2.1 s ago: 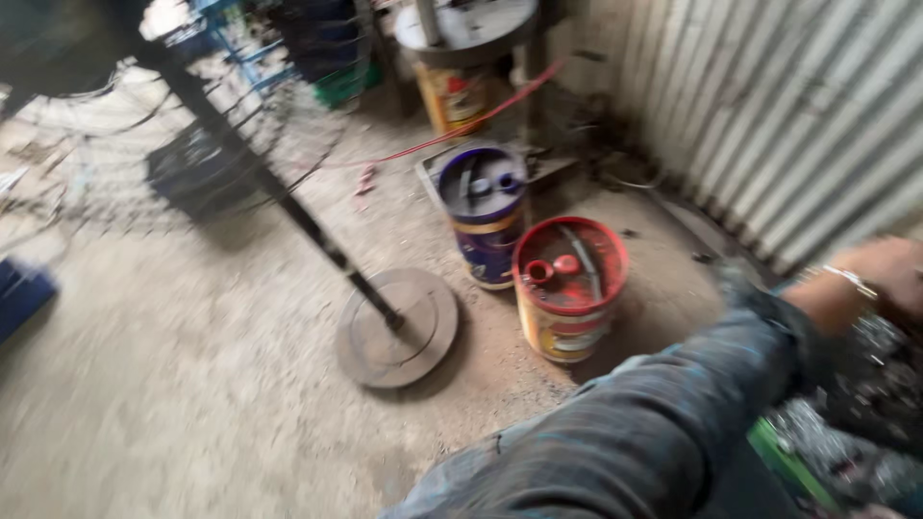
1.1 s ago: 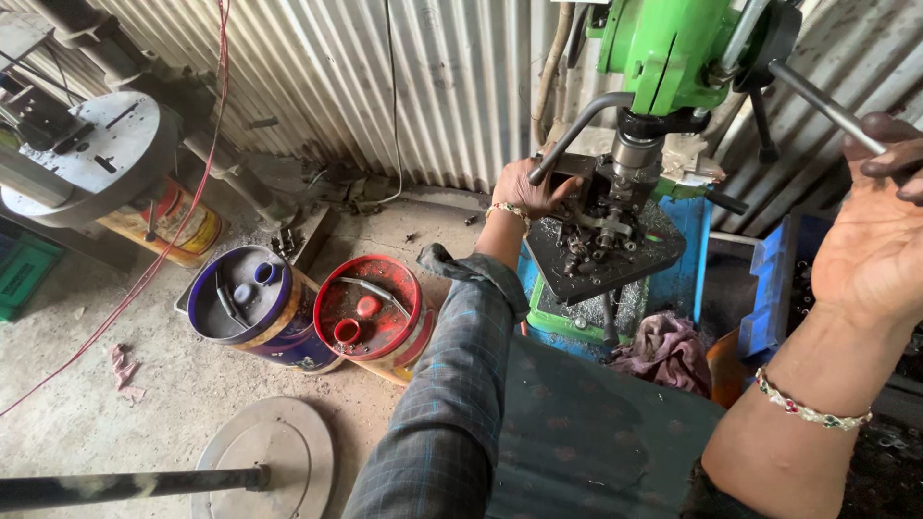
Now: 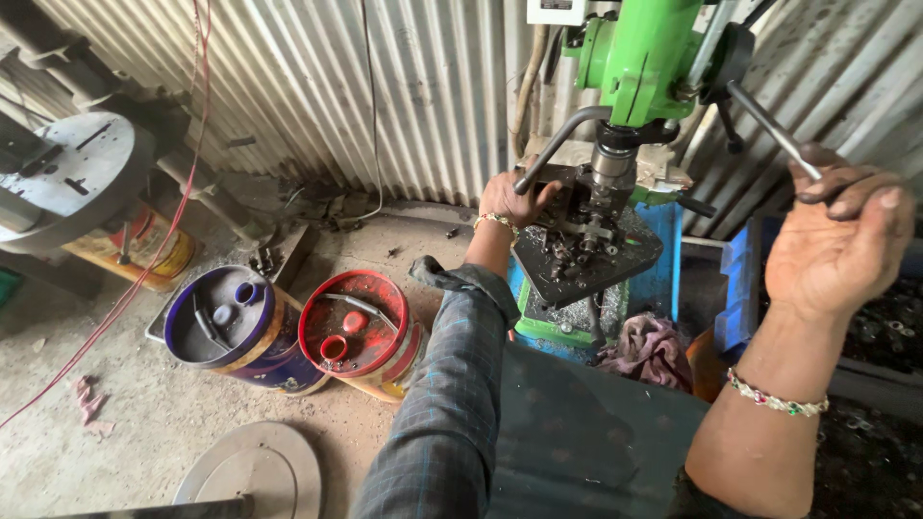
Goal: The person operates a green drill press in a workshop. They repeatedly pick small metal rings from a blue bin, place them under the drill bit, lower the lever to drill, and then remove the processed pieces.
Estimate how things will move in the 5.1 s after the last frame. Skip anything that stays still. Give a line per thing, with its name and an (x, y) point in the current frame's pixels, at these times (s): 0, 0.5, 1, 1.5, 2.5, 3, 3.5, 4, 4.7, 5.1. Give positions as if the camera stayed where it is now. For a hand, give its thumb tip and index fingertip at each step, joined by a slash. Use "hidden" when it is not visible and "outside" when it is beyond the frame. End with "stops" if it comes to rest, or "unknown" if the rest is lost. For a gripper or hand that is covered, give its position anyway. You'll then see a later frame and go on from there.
drill press feed lever: (773, 130) (801, 47) (801, 47) (801, 47) (801, 47) (801, 47) (801, 47) (801, 47) (754, 61) (796, 101)
small metal ring piece: hidden hidden hidden hidden (642, 260) (626, 232) (616, 226) (596, 235) stops
left hand: (563, 179)/(534, 148) (527, 194)/(487, 176) (541, 187)/(495, 169) (543, 189)/(495, 173) (543, 192)/(498, 178) (545, 192)/(502, 182) (546, 192)/(503, 180) (548, 191)/(504, 158) (570, 211)/(554, 162) (573, 209)/(557, 159)
right hand: (891, 201)/(835, 227) (777, 224)/(773, 210) (600, 213)/(616, 194) (722, 250)/(748, 235) (629, 267)/(633, 250) (605, 223)/(613, 209) (597, 216)/(605, 205) (639, 233)/(651, 222) (896, 87)/(902, 94) (908, 131)/(872, 155)

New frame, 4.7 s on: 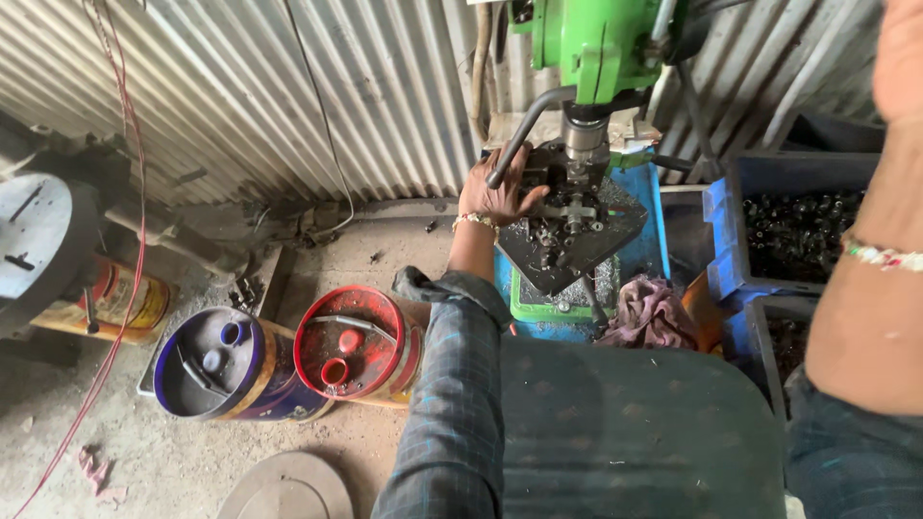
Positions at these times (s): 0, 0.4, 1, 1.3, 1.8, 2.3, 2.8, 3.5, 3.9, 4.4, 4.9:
drill press feed lever: (728, 4) (786, 41) (800, 49) (798, 52) (783, 60) (768, 66) (762, 69) (739, 102) outside hidden hidden
small metal ring piece: (575, 212) (575, 212) (575, 212) (575, 212) (575, 212) (575, 212) (575, 212) (575, 212) (575, 212) (614, 200) (653, 212)
left hand: (549, 189)/(524, 141) (552, 186)/(527, 137) (548, 188)/(526, 140) (547, 189)/(523, 143) (548, 189)/(525, 142) (547, 188)/(526, 140) (549, 187)/(525, 135) (546, 181)/(530, 133) (518, 176)/(469, 171) stops
right hand: (878, 7)/(883, 14) (900, 54)/(862, 85) outside/(849, 114) outside/(844, 122) (919, 96)/(833, 136) (905, 108)/(823, 150) (906, 121)/(822, 157) (875, 170)/(809, 188) (808, 234)/(719, 193) (596, 197)/(607, 175) (648, 220)/(653, 209)

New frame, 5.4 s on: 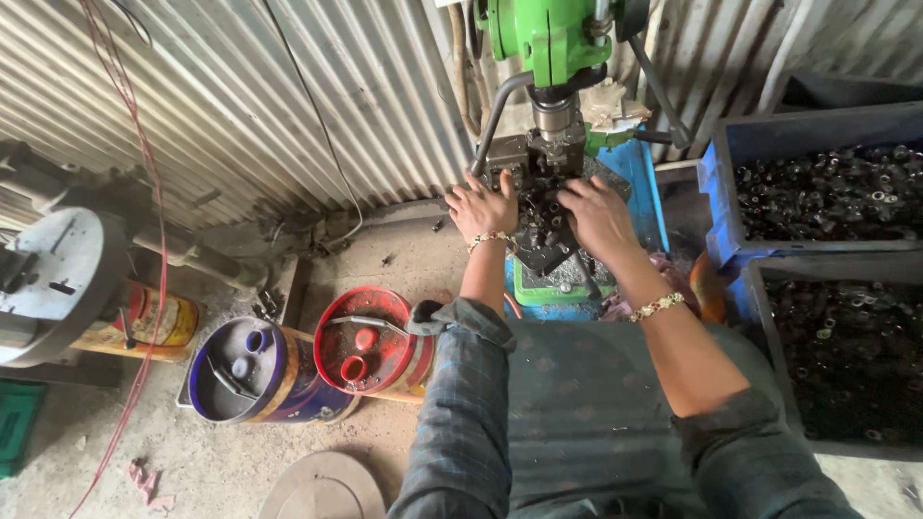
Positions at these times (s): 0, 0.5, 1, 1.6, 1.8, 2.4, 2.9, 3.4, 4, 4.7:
drill press feed lever: hidden hidden hidden hidden hidden (696, 11) (687, 31) (682, 35) (682, 37) (681, 47)
small metal ring piece: (564, 193) (578, 183) (569, 172) (559, 192) stops
left hand: (505, 167)/(458, 167) (508, 168)/(460, 168) (507, 169)/(459, 167) (492, 164)/(453, 148) (503, 143)/(480, 122) (513, 149)/(492, 149) (517, 154)/(491, 153) (517, 156)/(489, 141) (518, 156)/(490, 140) (518, 155)/(490, 150)
right hand: (571, 212)/(554, 195) (568, 190)/(571, 173) (549, 168)/(558, 164) (660, 169)/(660, 165) (810, 127)/(825, 122) (826, 0)/(799, 17) (806, 38)/(788, 23) (800, 55)/(778, 42) (797, 67)/(775, 56) (780, 95)/(763, 79)

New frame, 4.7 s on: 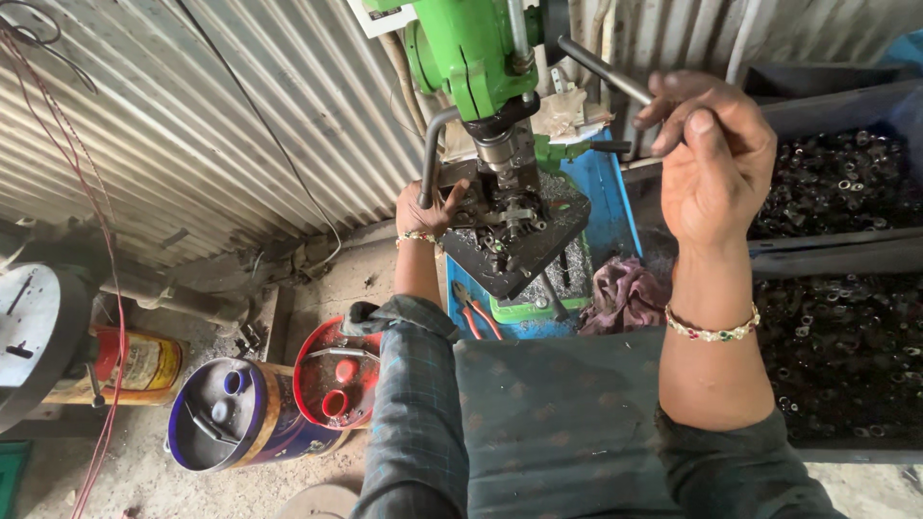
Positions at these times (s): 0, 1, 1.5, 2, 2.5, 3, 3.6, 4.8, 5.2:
drill press feed lever: (607, 72) hidden hidden hidden hidden hidden hidden (623, 36) (614, 42)
small metal ring piece: (515, 215) (525, 189) (627, 206) hidden hidden hidden hidden hidden hidden
small metal ring piece: hidden hidden hidden (535, 242) (522, 209) (522, 198) (516, 212) stops
left hand: (469, 182)/(442, 177) (462, 198)/(409, 196) (462, 199)/(413, 198) (462, 198)/(412, 198) (463, 199)/(413, 200) (466, 198)/(416, 196) (463, 196)/(411, 189) (476, 187)/(447, 152) (477, 189)/(446, 153)
right hand: (700, 124)/(682, 108) (510, 199)/(516, 178) (616, 215)/(636, 194) (518, 254)/(531, 232) (510, 220)/(510, 195) (501, 208)/(519, 175) (515, 192)/(545, 168) (759, 37)/(736, 66) (762, 50)/(720, 90)

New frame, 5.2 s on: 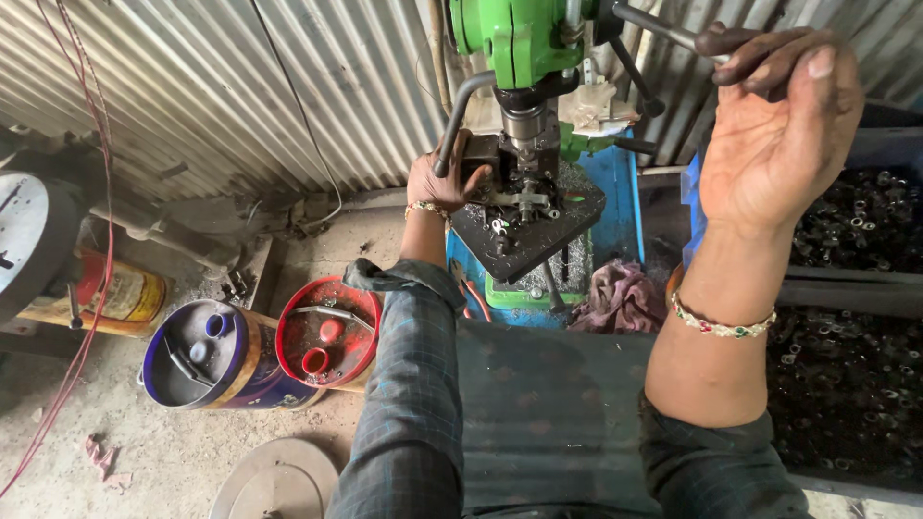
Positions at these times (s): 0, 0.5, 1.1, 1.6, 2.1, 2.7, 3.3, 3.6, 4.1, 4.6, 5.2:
drill press feed lever: (666, 29) (663, 37) (660, 44) (657, 47) (652, 55) outside stops
small metal ring piece: (528, 199) (528, 199) (528, 199) (528, 199) (528, 199) (528, 199) (543, 183) (605, 194) hidden hidden hidden
left hand: (492, 167)/(466, 126) (492, 166)/(465, 124) (492, 165)/(466, 122) (492, 164)/(465, 122) (491, 160)/(464, 122) (477, 149)/(427, 110) (463, 173)/(416, 167) (472, 162)/(421, 150) (478, 166)/(429, 147) stops
right hand: (823, 59)/(768, 97) (814, 76)/(761, 110) (807, 91)/(751, 125) (804, 102)/(744, 136) (787, 118)/(736, 153) (651, 200)/(673, 175) (534, 182)/(543, 163) (625, 202)/(625, 194) (540, 212)/(543, 187) (537, 220)/(546, 196) (535, 206)/(541, 185)

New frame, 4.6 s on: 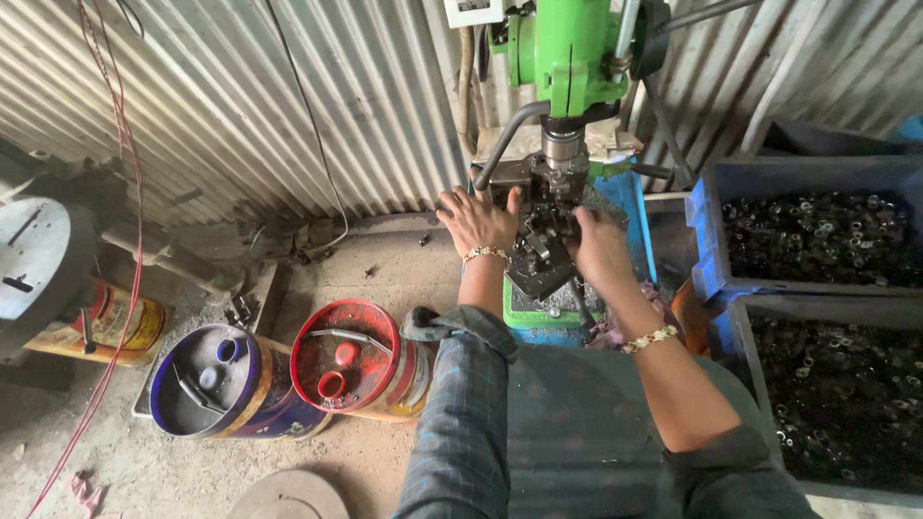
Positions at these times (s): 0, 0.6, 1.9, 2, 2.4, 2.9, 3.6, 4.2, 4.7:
small metal ring piece: (568, 221) (579, 219) (560, 230) (568, 232) (557, 262) (556, 267) (551, 265) (546, 277) (545, 280)
left hand: (516, 191)/(465, 171) (515, 190)/(467, 171) (517, 191)/(468, 171) (516, 190)/(468, 169) (517, 190)/(474, 191) (516, 190)/(469, 170) stops
right hand: (568, 238)/(577, 216) (568, 224)/(573, 205) (560, 234)/(557, 219) (564, 235)/(565, 222) (551, 273)/(559, 258) (540, 271)/(556, 263) (529, 265)/(547, 261) (534, 279)/(542, 268) (530, 278)/(537, 268)

